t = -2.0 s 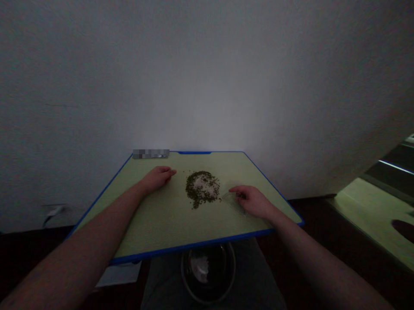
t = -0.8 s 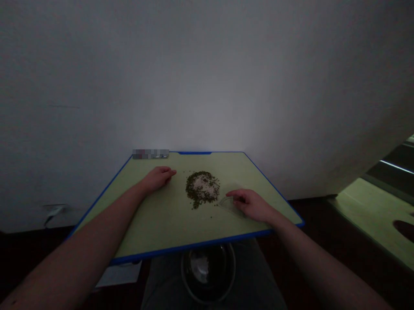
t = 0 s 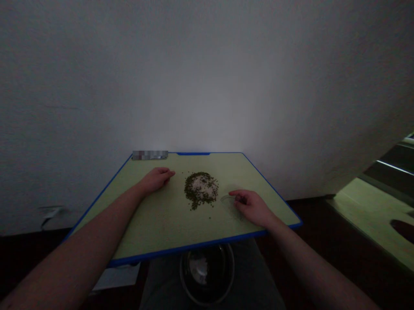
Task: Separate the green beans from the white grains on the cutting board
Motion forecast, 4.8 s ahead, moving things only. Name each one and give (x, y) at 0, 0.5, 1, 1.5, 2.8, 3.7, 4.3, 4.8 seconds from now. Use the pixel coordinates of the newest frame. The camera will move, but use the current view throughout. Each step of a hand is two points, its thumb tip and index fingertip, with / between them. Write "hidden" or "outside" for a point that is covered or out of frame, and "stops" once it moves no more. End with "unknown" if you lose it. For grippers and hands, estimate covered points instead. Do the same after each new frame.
clear plastic scraper: (231, 204) (228, 203) (228, 202) (239, 195) (229, 204) (236, 196) (239, 193) (230, 196)
right hand: (236, 202)/(229, 195) (233, 201)/(227, 194) (234, 199)/(227, 192) (244, 194)/(238, 187) (235, 204)/(226, 197) (242, 197)/(236, 190) (244, 193)/(239, 186) (238, 196)/(229, 190)

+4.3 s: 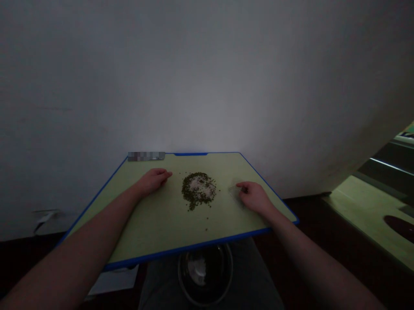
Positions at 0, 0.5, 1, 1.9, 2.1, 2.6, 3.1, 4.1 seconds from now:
clear plastic scraper: (236, 193) (228, 196) (231, 195) (241, 188) (234, 193) (237, 194) (226, 197) (224, 199)
right hand: (242, 193)/(236, 186) (235, 196)/(226, 190) (237, 195)/(230, 189) (246, 187)/(242, 181) (239, 193)/(234, 186) (242, 193)/(237, 187) (231, 195)/(223, 190) (230, 198)/(224, 191)

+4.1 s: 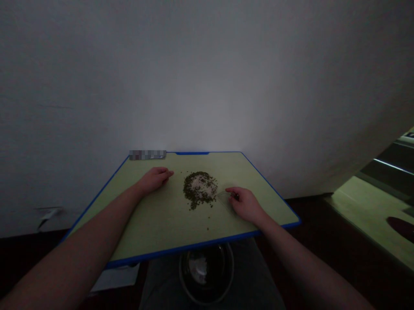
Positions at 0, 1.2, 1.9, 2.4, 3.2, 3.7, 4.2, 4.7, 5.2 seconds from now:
clear plastic scraper: (226, 198) (226, 198) (225, 201) (216, 207) (203, 217) (211, 229) (214, 231) (201, 211) (230, 205)
right hand: (231, 197)/(225, 191) (232, 196)/(225, 190) (230, 199)/(222, 194) (226, 206)/(214, 201) (209, 211)/(196, 212) (215, 224)/(202, 222) (220, 227)/(206, 224) (210, 211)/(203, 203) (235, 203)/(229, 197)

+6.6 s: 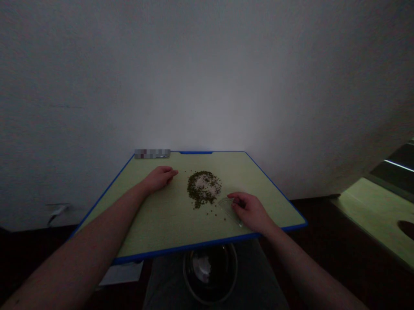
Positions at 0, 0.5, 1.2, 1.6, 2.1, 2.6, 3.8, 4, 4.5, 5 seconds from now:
clear plastic scraper: (228, 206) (224, 206) (221, 206) (231, 204) (225, 203) (225, 202) (229, 199) (232, 197) (230, 195) (236, 187)
right hand: (234, 205)/(227, 198) (231, 204)/(223, 198) (229, 205)/(222, 199) (238, 203)/(232, 196) (232, 202)/(225, 196) (232, 200)/(226, 194) (234, 198)/(229, 191) (239, 196)/(233, 189) (236, 194)/(231, 188) (242, 186)/(238, 180)

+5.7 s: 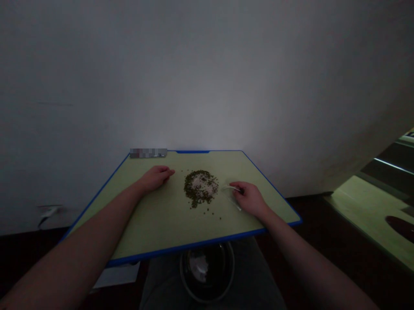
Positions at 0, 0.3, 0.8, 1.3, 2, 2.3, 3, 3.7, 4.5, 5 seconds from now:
clear plastic scraper: (230, 194) (227, 195) (224, 197) (223, 198) (221, 201) (224, 199) (220, 200) (221, 202) (234, 200) (231, 194)
right hand: (235, 191)/(229, 185) (231, 194)/(225, 188) (229, 196)/(221, 191) (228, 196)/(219, 193) (227, 199)/(219, 195) (231, 197)/(224, 192) (225, 199)/(218, 194) (228, 201)/(221, 196) (239, 198)/(234, 192) (237, 193)/(232, 187)

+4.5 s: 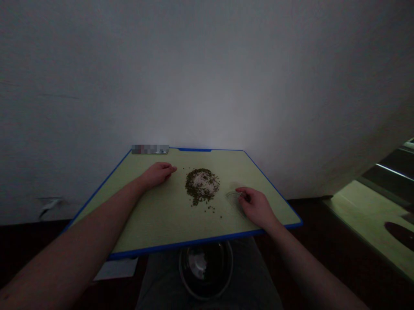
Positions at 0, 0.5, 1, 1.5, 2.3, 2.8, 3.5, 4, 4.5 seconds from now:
clear plastic scraper: (235, 199) (233, 194) (225, 195) (244, 192) (238, 191) (229, 193) (230, 189) (233, 178) (241, 170)
right hand: (240, 198)/(235, 192) (239, 192)/(234, 186) (231, 194)/(226, 187) (251, 191)/(248, 185) (244, 190)/(238, 185) (236, 191)/(229, 185) (237, 188)/(231, 181) (238, 178)/(234, 171) (244, 169)/(243, 164)

